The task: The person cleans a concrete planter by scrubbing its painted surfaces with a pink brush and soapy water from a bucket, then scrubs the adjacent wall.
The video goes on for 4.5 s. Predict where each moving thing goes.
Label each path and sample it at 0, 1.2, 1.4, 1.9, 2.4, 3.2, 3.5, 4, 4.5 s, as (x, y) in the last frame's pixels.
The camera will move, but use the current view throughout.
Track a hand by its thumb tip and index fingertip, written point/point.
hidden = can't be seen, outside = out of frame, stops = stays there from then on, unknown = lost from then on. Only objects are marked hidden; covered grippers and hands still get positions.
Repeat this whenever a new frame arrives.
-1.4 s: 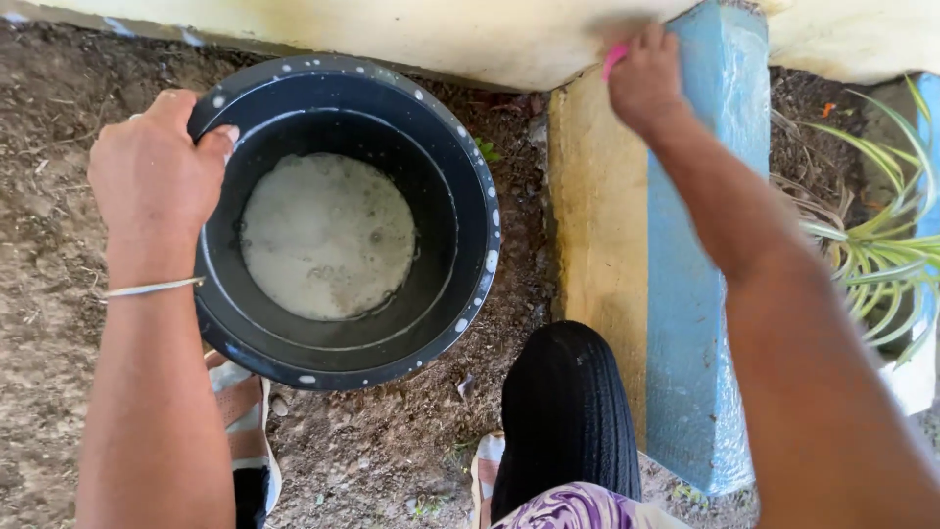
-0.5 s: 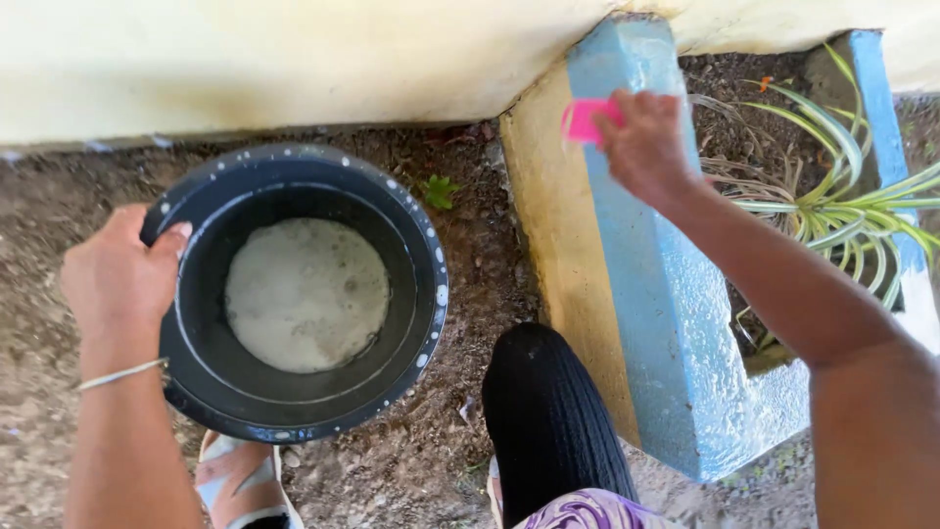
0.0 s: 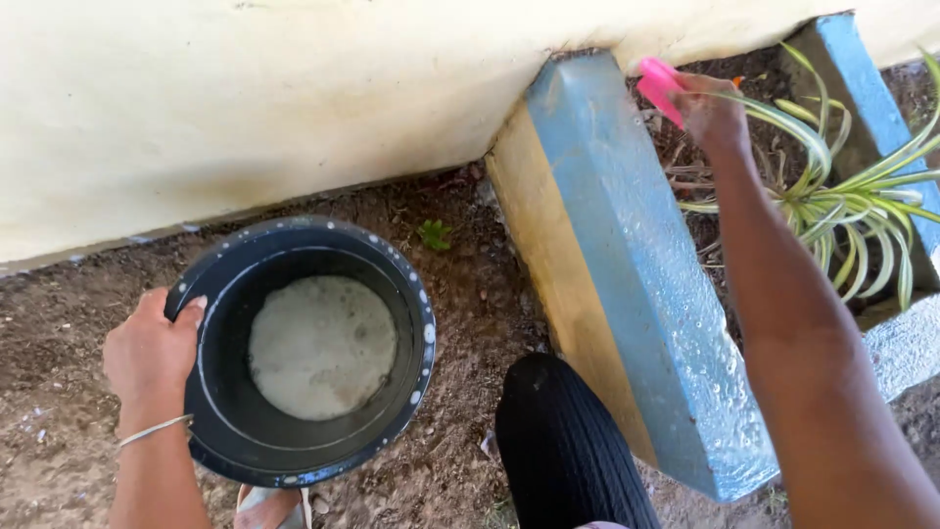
black plastic bucket: (304, 351) (349, 340) (387, 325) (406, 330) (390, 330) (387, 338) (382, 332) (381, 329) (375, 326)
pink scrub brush: (662, 90) (541, 92) (468, 220) (534, 151) (606, 76) (595, 48) (594, 44) (610, 44) (582, 63)
left hand: (200, 304)/(172, 301) (255, 281)/(236, 279) (308, 258)/(286, 254) (343, 254)/(321, 252) (325, 247)/(302, 234) (323, 251)/(299, 233) (319, 249)/(296, 234) (317, 245)/(294, 230) (305, 239)/(284, 228)
right hand: (659, 90)/(665, 75) (543, 109)/(563, 107) (476, 245)/(469, 205) (385, 329)/(378, 308) (592, 100)/(619, 57) (543, 57)/(597, 26) (552, 51)/(617, 33) (570, 50)/(640, 25) (553, 78)/(622, 29)

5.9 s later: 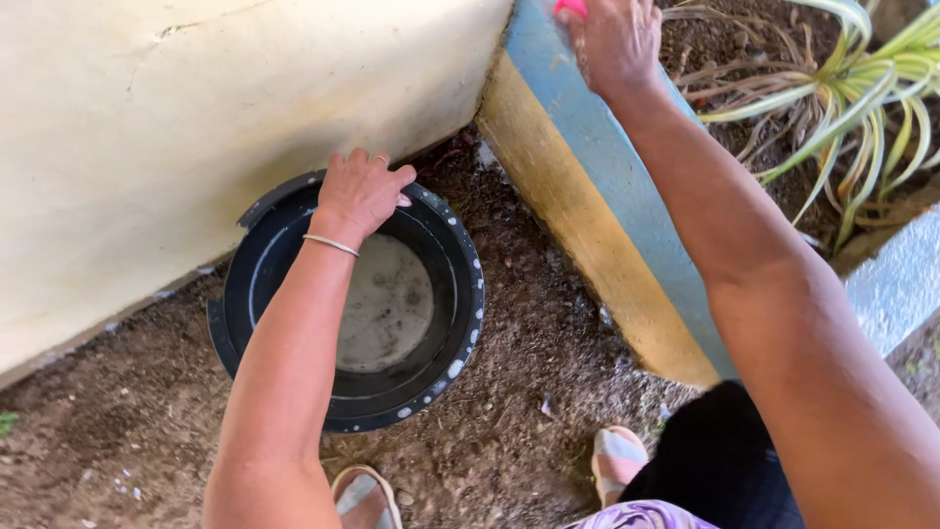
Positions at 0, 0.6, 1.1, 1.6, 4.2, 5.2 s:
black plastic bucket: (352, 298) (388, 285) (398, 273) (393, 290) (384, 286) (381, 285)
pink scrub brush: (570, 7) (703, 181) (813, 311) (828, 356) hidden (564, 182)
left hand: (406, 201)/(407, 181) (494, 268)/(508, 252) (495, 233)/(492, 201) (476, 230)/(460, 197) (438, 210)/(457, 179) (435, 205)/(454, 170)
right hand: (557, 23)/outside (672, 186)/(708, 166) (775, 296)/(801, 298) (824, 363)/(844, 354) unknown

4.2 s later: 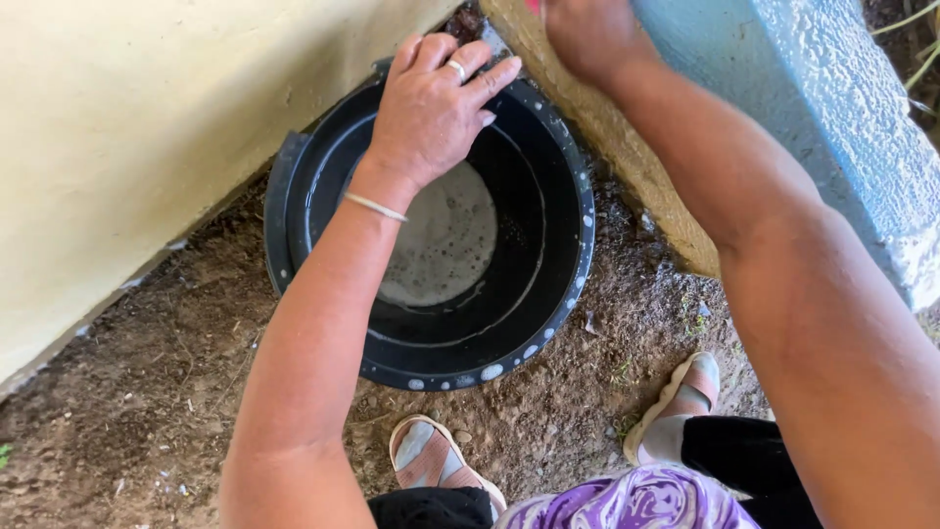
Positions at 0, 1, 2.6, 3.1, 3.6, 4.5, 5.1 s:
black plastic bucket: (432, 229) (431, 229) (474, 230) (465, 218) (468, 214) (502, 268) (505, 254)
pink scrub brush: hidden (645, 55) hidden (658, 201) (697, 258) (499, 293) (498, 240)
left hand: (486, 117)/(516, 68) (486, 111)/(514, 53) (583, 152)/(590, 128) (577, 148)/(575, 141) (580, 145)/(573, 137) (605, 179)/(593, 153) (613, 200)/(617, 164)

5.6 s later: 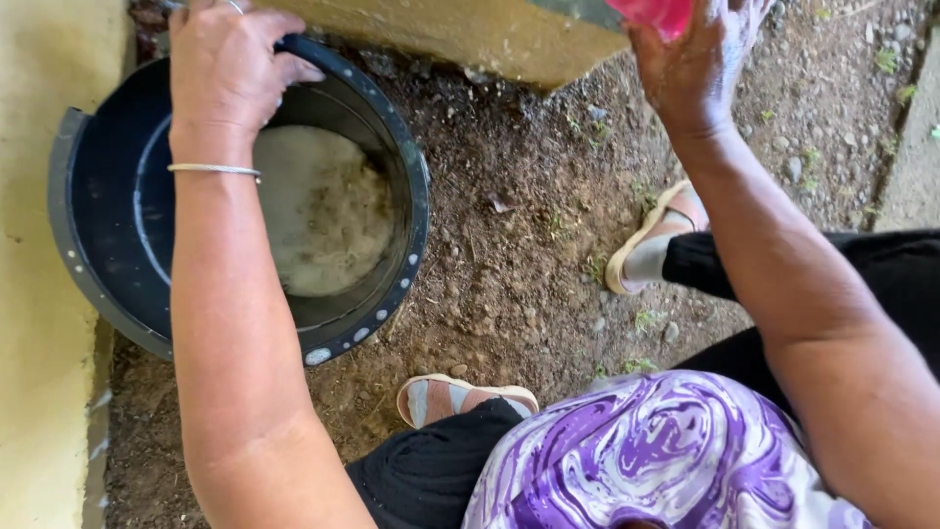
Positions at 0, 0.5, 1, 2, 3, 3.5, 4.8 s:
black plastic bucket: (264, 203) (267, 202) (277, 207) (265, 218) (310, 175) (318, 177) (432, 180)
pink scrub brush: (475, 140) (615, 93) (568, 88) outside hidden hidden outside
left hand: (311, 78)/(293, 34) (314, 78)/(296, 36) (320, 85)/(303, 37) (323, 86)/(300, 32) (371, 102)/(391, 76) (432, 114)/(389, 134) (576, 175)/(547, 164)

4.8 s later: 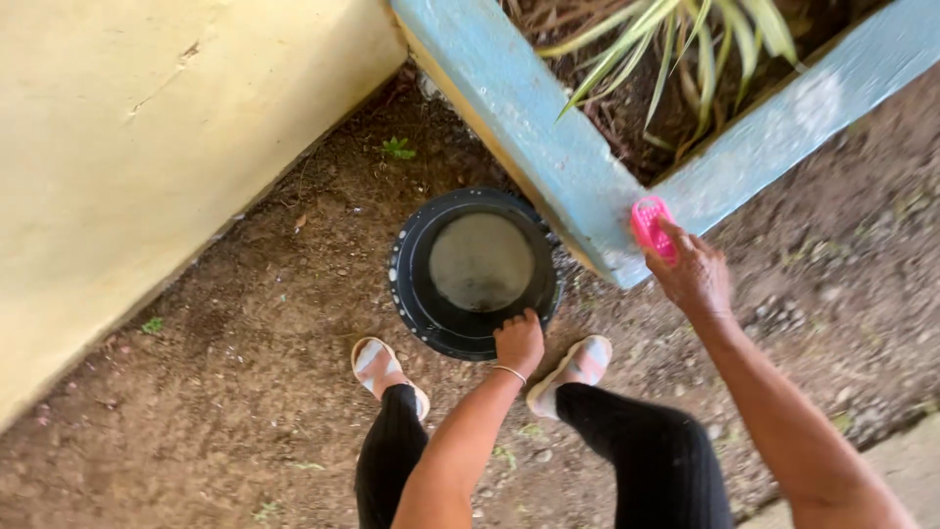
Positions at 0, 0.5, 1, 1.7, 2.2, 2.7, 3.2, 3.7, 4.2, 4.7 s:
black plastic bucket: (474, 273) (476, 274) (526, 301) (539, 350) (566, 368) (571, 381) (578, 382) (576, 385) stops
pink scrub brush: (655, 229) (664, 236) (696, 209) (610, 372) (554, 333) (554, 340) (591, 345) (644, 352) (635, 300) (640, 258)
left hand: (537, 328)/(531, 311) (551, 316)/(547, 314) (602, 347)/(598, 348) (629, 383)/(625, 383) (646, 403)/(642, 398) (644, 436)/(640, 434) (645, 436)/(642, 438) (608, 439)/(609, 435) (624, 455)/(625, 443) (711, 363)/(690, 355)
right hand: (644, 251)/(663, 217) (662, 266)/(675, 216) (687, 230)/(712, 189) (634, 393)/(614, 346) (560, 326)/(551, 321) (543, 327)/(537, 321) (563, 343)/(558, 336) (650, 366)/(632, 356) (639, 320)/(635, 301) (632, 269)/(643, 250)

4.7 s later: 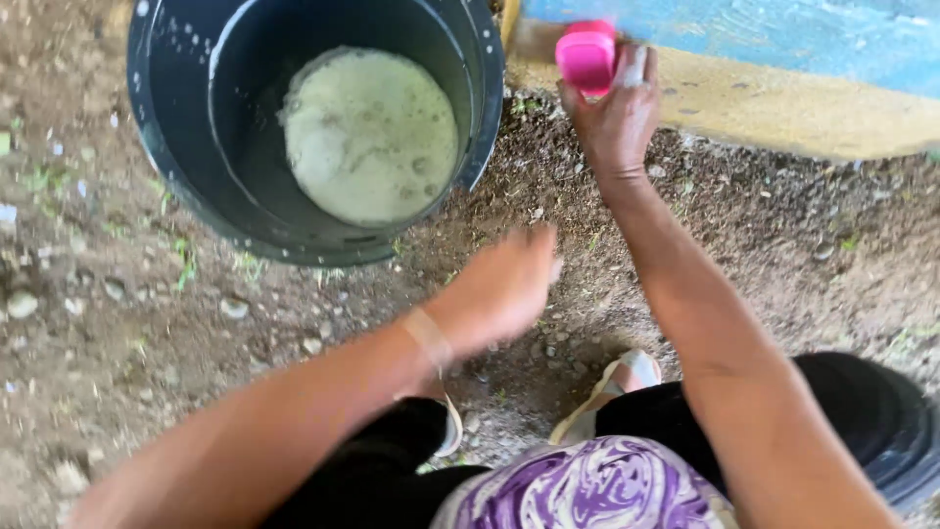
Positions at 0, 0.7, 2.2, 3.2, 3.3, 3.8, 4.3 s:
pink scrub brush: (587, 57) (559, 70) (683, 26) (862, 87) (834, 54) (823, 80) (931, 103)
left hand: (549, 247)/(530, 227) (582, 91)/(517, 58) (729, 49)/(684, 6) (786, 91)/(845, 50) (773, 103)/(821, 66) (758, 61)/(773, 48) (699, 6)/outside
right hand: (562, 74)/(604, 41) (584, 88)/(577, 75) outside (845, 92)/(827, 67) (823, 93)/(809, 76) (843, 70)/(815, 69) outside

